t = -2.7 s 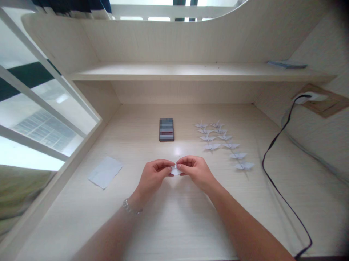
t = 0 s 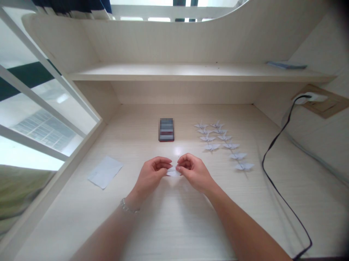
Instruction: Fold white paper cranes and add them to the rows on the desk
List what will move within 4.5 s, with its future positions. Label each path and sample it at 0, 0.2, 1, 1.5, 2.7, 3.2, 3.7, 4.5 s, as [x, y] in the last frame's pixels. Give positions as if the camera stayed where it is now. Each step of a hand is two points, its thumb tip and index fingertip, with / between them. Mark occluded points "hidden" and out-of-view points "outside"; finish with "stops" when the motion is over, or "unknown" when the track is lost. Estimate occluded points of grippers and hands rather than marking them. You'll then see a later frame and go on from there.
left hand: [170, 171]/[172, 164] [173, 170]/[172, 165] [174, 173]/[172, 169] [173, 171]/[171, 168] [172, 173]/[172, 168] [173, 172]/[173, 168] [173, 169]/[172, 165] [175, 174]/[178, 172]
right hand: [177, 168]/[178, 164] [178, 168]/[177, 164] [183, 174]/[177, 169] [178, 172]/[177, 166] [182, 173]/[179, 168] [183, 171]/[181, 165] [179, 168]/[180, 163] [179, 171]/[174, 161]

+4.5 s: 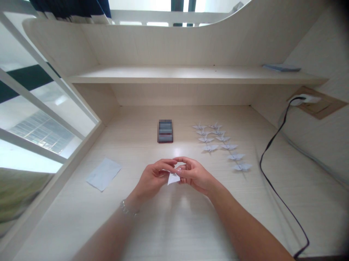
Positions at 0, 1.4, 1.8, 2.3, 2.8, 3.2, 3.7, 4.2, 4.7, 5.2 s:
left hand: [174, 175]/[177, 173] [173, 172]/[173, 171] [173, 171]/[173, 171] [172, 171]/[172, 168] [174, 171]/[172, 167] [169, 166]/[171, 163] [171, 169]/[168, 164] [171, 169]/[168, 165] [170, 168]/[171, 164] [170, 168]/[171, 165]
right hand: [178, 172]/[173, 162] [175, 172]/[174, 170] [175, 171]/[174, 170] [177, 171]/[174, 170] [177, 171]/[173, 170] [177, 170]/[176, 169] [176, 170]/[176, 166] [176, 170]/[177, 165] [176, 171]/[177, 166] [177, 171]/[177, 169]

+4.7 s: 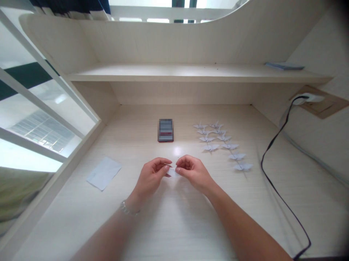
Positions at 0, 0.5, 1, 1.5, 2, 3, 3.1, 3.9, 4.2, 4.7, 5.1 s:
left hand: [171, 167]/[172, 163] [171, 168]/[172, 164] [169, 173]/[173, 167] [173, 172]/[173, 167] [172, 173]/[169, 169] [173, 175]/[174, 173] [173, 176]/[173, 173] [170, 168]/[169, 161] [172, 169]/[171, 165] [177, 172]/[175, 169] [174, 169]/[175, 165]
right hand: [176, 170]/[177, 166] [178, 170]/[177, 168] [177, 175]/[178, 171] [179, 172]/[178, 171] [181, 175]/[179, 171] [177, 174]/[177, 173] [178, 175]/[178, 172] [178, 172]/[179, 171] [177, 171]/[179, 170] [179, 166]/[180, 165] [175, 168]/[176, 163]

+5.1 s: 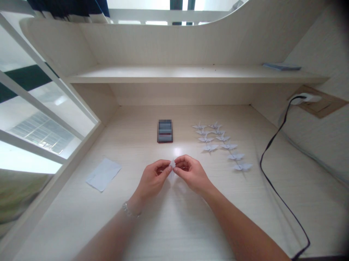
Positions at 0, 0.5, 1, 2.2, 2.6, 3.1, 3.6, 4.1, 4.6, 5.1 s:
partly folded white paper crane: [172, 166] [171, 167] [171, 167] [172, 173] [175, 174] [173, 173] stops

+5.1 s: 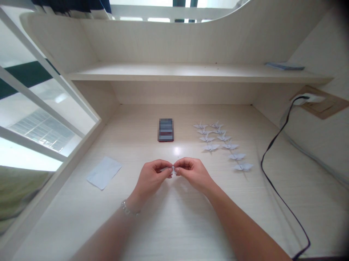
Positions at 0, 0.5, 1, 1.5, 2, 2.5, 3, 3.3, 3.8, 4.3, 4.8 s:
right hand: [176, 170]/[173, 168] [176, 171]/[173, 170] [176, 170]/[176, 167] [176, 170]/[177, 168] [176, 168]/[178, 166] [176, 170]/[177, 167] [177, 167]/[178, 163] stops

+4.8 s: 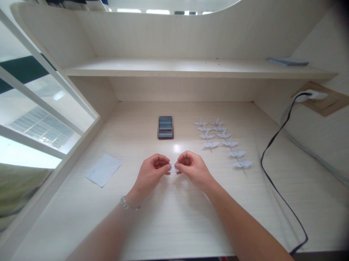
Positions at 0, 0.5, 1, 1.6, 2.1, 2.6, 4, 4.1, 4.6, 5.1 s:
right hand: [175, 165]/[180, 162] [176, 164]/[179, 162] [176, 169]/[177, 165] [177, 168]/[178, 164] [177, 168]/[179, 164] [177, 168]/[178, 164] [183, 154]/[179, 156] [178, 162]/[176, 162] [176, 166]/[175, 166] [176, 168]/[174, 166]

